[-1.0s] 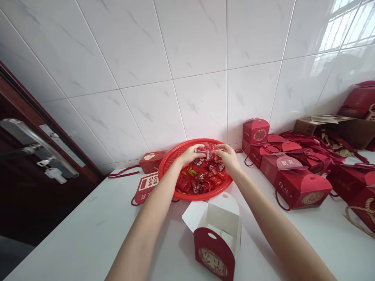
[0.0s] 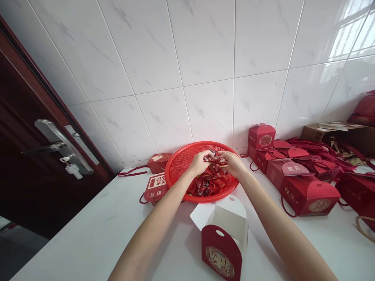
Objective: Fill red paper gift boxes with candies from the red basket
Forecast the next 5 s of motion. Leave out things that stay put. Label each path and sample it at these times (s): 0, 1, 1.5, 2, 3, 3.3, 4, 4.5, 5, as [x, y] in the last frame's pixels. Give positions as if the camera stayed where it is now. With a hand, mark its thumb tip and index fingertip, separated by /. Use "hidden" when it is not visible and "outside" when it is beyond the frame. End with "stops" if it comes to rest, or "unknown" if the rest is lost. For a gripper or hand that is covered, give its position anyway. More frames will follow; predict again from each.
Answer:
handful of red wrapped candies: [218, 160] [220, 158] [226, 158] [226, 158] [222, 161] [217, 163] [221, 158] [222, 158] [221, 162]
left hand: [213, 163]/[213, 160] [220, 159]/[217, 165] [217, 185]/[221, 175] [212, 182]/[217, 179] [210, 153]/[210, 156] [215, 152]/[211, 155] [211, 187]/[207, 182] [209, 189]/[210, 182] [218, 175]/[214, 166]

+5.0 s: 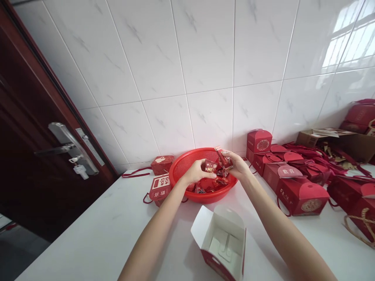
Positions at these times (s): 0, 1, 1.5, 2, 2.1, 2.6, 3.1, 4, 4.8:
red gift box with round gold emblem: [224, 247] [229, 253] [224, 247] [220, 242] [219, 241] [220, 241] [219, 245] [222, 245] [230, 237]
handful of red wrapped candies: [221, 164] [211, 212] [208, 222] [210, 238] [214, 244] [214, 244] hidden hidden hidden
left hand: [218, 177]/[214, 168] [207, 262]/[207, 225] unknown
right hand: [220, 154]/[222, 151] [201, 210]/[197, 198] [202, 214]/[198, 201] [208, 220]/[199, 206] [214, 221]/[204, 212] [229, 228]/[226, 219] [219, 229]/[221, 219] [222, 239]/[223, 245] [229, 232]/[231, 234]

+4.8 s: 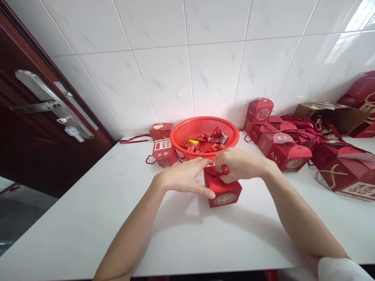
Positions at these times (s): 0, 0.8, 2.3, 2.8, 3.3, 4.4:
red gift box with round gold emblem: [223, 187] [223, 181] [278, 151] [270, 120] [269, 122] [266, 122]
left hand: [218, 199]/[214, 168] [213, 192]/[218, 171] [231, 204]/[225, 190] [229, 196]/[227, 197] [228, 195]/[227, 197] [165, 156]/[164, 144]
right hand: [226, 178]/[228, 179] [227, 173]/[226, 174] [272, 139]/[272, 131] [261, 108]/[270, 105] [256, 113]/[272, 107] [231, 182]/[228, 175]

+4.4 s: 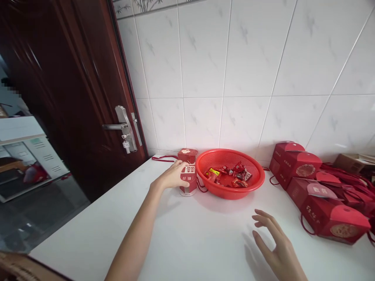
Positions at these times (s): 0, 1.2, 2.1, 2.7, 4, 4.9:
red gift box with square label and cord handles: [187, 178] [231, 239] [222, 237] [229, 226] [233, 225] [234, 223]
left hand: [192, 181]/[193, 169] [233, 229]/[249, 217] [217, 231]/[223, 198] [218, 208]/[236, 201] [211, 222]/[230, 202] [213, 220]/[228, 204]
right hand: [257, 229]/[253, 219] [248, 217]/[242, 207] [242, 246]/[236, 212] [246, 234]/[243, 206] [258, 217]/[252, 219] unknown

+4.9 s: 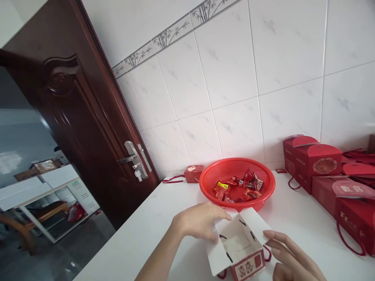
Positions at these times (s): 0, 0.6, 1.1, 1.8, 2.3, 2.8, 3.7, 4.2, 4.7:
handful of red wrapped candies: hidden hidden hidden hidden [219, 184] [228, 182] [233, 185] [238, 182] [246, 180]
left hand: [219, 245]/[236, 222] [247, 208]/[247, 181] [251, 206]/[257, 189] [247, 196]/[254, 198] [228, 179]/[226, 175] [228, 173]/[231, 173] [228, 185]/[234, 177] [233, 188]/[239, 179] [231, 184]/[234, 184]

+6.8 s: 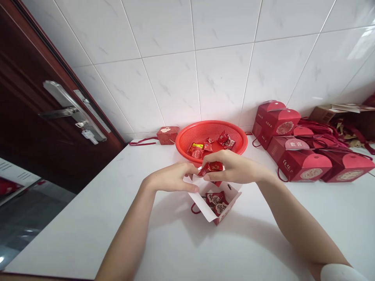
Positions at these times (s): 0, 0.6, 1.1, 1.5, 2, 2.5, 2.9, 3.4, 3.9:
red gift box with square label and cord handles: [216, 201] [215, 202] [215, 200] [215, 201] [216, 199] [219, 199] [220, 200] [218, 195] [211, 190]
handful of red wrapped candies: [213, 170] [215, 203] [215, 203] [215, 203] hidden hidden hidden hidden hidden
left hand: [200, 190]/[202, 186] [199, 195]/[204, 180] [201, 202]/[204, 180] [203, 205]/[206, 182] [210, 193]/[216, 185] [210, 194]/[212, 161] [214, 191]/[209, 195] [216, 203]/[216, 184] [205, 193]/[211, 173]
right hand: [204, 179]/[207, 180] [213, 176]/[210, 174] [236, 173]/[243, 169] [232, 184]/[238, 179] [230, 203]/[229, 198] [230, 213]/[229, 193] [223, 200]/[229, 183] [221, 193]/[219, 178] [227, 196]/[237, 183]

